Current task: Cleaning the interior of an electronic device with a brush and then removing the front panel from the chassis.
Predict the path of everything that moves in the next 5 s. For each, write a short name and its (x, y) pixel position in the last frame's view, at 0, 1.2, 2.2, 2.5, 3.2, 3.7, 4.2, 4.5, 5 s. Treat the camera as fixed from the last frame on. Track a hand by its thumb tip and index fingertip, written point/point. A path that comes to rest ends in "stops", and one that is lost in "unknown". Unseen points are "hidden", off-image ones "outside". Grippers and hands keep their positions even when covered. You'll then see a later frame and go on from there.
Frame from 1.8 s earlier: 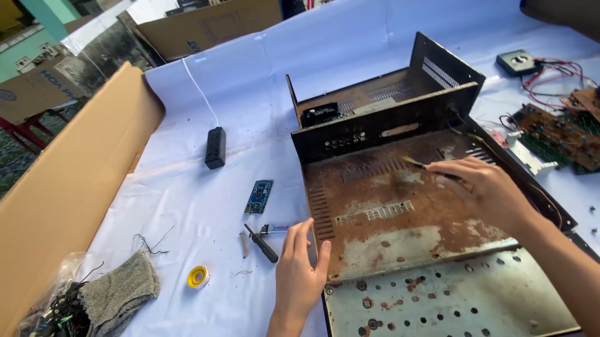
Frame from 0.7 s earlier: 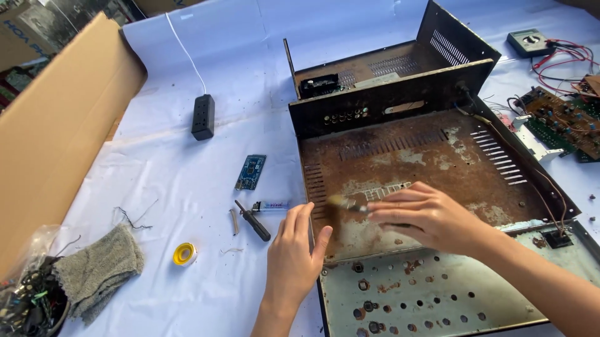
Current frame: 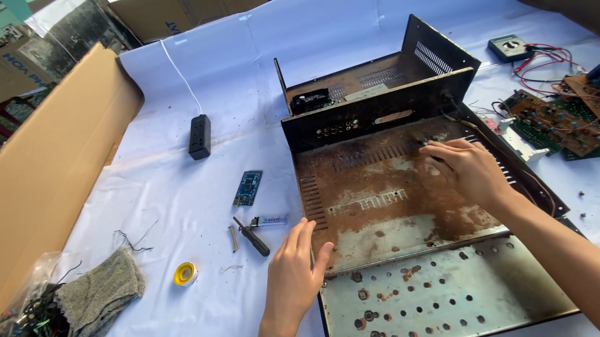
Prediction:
small black-handled paintbrush: (433, 150) (402, 227) (444, 165) (440, 164) (431, 161) (436, 154) (433, 139) (436, 140) (426, 149)
right hand: (435, 162)/(422, 150) (440, 249)/(415, 248) (460, 170)/(444, 161) (448, 168)/(438, 164) (434, 162)/(424, 157) (435, 142)/(436, 145) (431, 134)/(428, 136) (432, 139)/(430, 141) (445, 145)/(431, 143)

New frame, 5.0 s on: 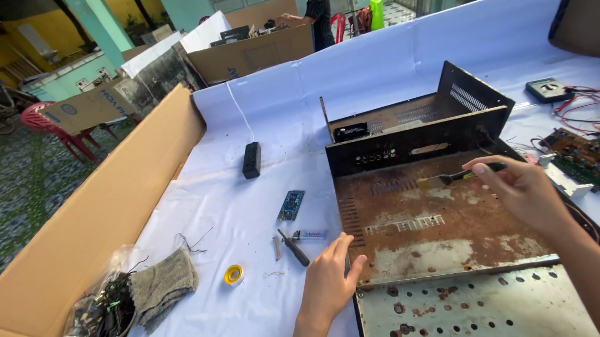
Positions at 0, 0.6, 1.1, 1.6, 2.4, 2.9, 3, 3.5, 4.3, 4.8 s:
small black-handled paintbrush: (459, 175) (480, 162) (469, 158) (456, 173) (383, 171) (362, 177) (363, 179) (363, 187) (372, 193) (367, 192)
left hand: (363, 256)/(352, 237) (360, 253)/(352, 236) (359, 253)/(351, 236) (360, 254)/(351, 237) (362, 252)/(351, 235) (362, 254)/(351, 236) (362, 256)/(351, 238) (363, 256)/(351, 238) (347, 256)/(348, 234) (345, 257)/(348, 234)
right hand: (477, 172)/(465, 170) (476, 155)/(478, 162) (467, 146)/(469, 156) (461, 154)/(457, 161) (388, 182)/(380, 174) (355, 183)/(349, 177) (358, 186)/(351, 178) (369, 193)/(359, 186) (367, 201)/(359, 196) (364, 197)/(356, 194)

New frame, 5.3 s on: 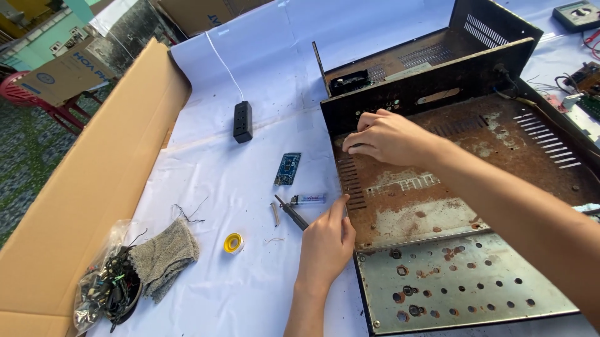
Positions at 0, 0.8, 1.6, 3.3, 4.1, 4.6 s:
small black-handled paintbrush: (356, 146) (481, 173) (502, 171) (476, 176) (366, 191) (364, 185)
left hand: (345, 220)/(347, 198) (335, 160)/(340, 153) (333, 160)/(334, 158) unknown
right hand: (352, 150)/(343, 147) (508, 198)/(483, 179) (529, 201)/(510, 180) (502, 194)/(486, 176) (378, 207)/(363, 201) (381, 191)/(366, 184)

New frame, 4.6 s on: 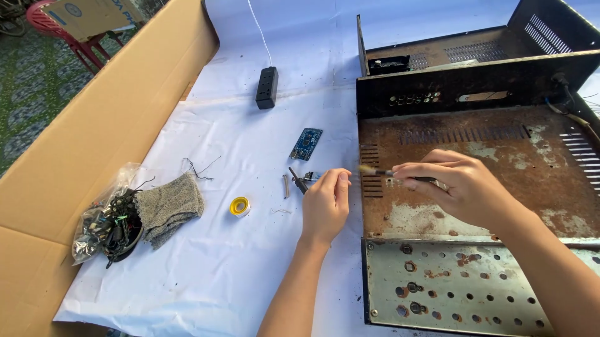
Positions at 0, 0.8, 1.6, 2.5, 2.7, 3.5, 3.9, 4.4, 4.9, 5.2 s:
small black-handled paintbrush: (394, 173) (407, 161) (407, 148) (401, 158) (411, 131) (402, 145) (405, 155) (399, 151) (390, 138) (383, 158)
left hand: (342, 176)/(350, 178) (343, 177)/(351, 179) (347, 179)/(355, 180) (348, 180)/(356, 181) (348, 179)/(357, 182) (349, 181)/(357, 182) (347, 181)/(355, 182) (364, 191)/(361, 184) stops
right hand: (411, 183)/(396, 173) (415, 170)/(406, 158) (422, 155)/(415, 150) (430, 148)/(423, 141) (432, 147)/(423, 141) (422, 159)/(426, 175) (422, 166)/(435, 186) (408, 166)/(403, 155) (397, 148)/(395, 138) (386, 162)/(383, 159)

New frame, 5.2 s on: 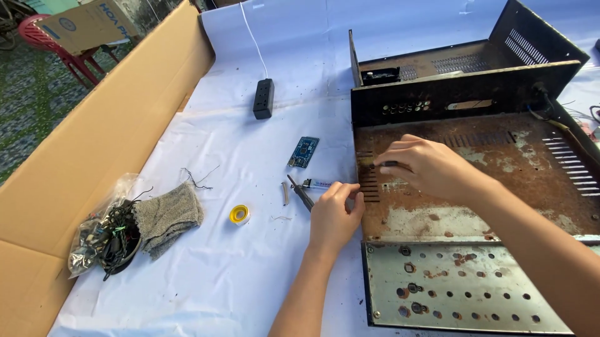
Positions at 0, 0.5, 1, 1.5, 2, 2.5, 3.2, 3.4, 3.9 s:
small black-handled paintbrush: (381, 163) (394, 173) (404, 162) (404, 168) (402, 164) (395, 174) (410, 168) (482, 154) (434, 155)
left hand: (359, 196)/(359, 189) (358, 194)/(360, 188) (344, 198)/(360, 184) (343, 198)/(358, 183) (384, 198)/(318, 182) (381, 218)/(356, 185) (379, 213)/(361, 196) stops
right hand: (384, 167)/(381, 164) (394, 174)/(390, 170) (410, 151)/(404, 155) (412, 158)/(405, 159) (413, 156)/(407, 156) (409, 172)/(400, 165) (432, 150)/(430, 155) (480, 148)/(480, 150) (426, 161)/(442, 171)

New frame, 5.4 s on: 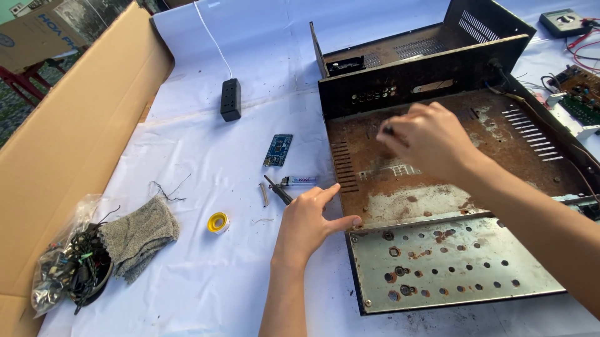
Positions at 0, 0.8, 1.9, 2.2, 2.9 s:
small black-handled paintbrush: (387, 133) (373, 150) (359, 158) (357, 164) (373, 148)
left hand: (363, 220)/(337, 188) (362, 218)/(338, 187) (362, 220)/(337, 187) (362, 220)/(337, 187) (361, 236)/(336, 185)
right hand: (381, 134)/(385, 139) (386, 141)/(381, 139) (362, 159)/(355, 151) (357, 167)/(352, 159) (387, 139)/(378, 143)

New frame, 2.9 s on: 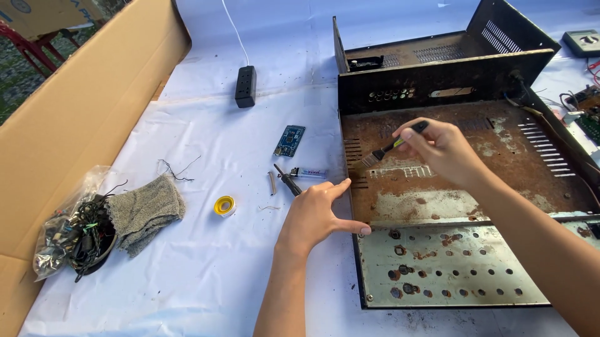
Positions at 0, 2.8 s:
right hand: (405, 139)/(394, 142) (590, 181)/(590, 162)

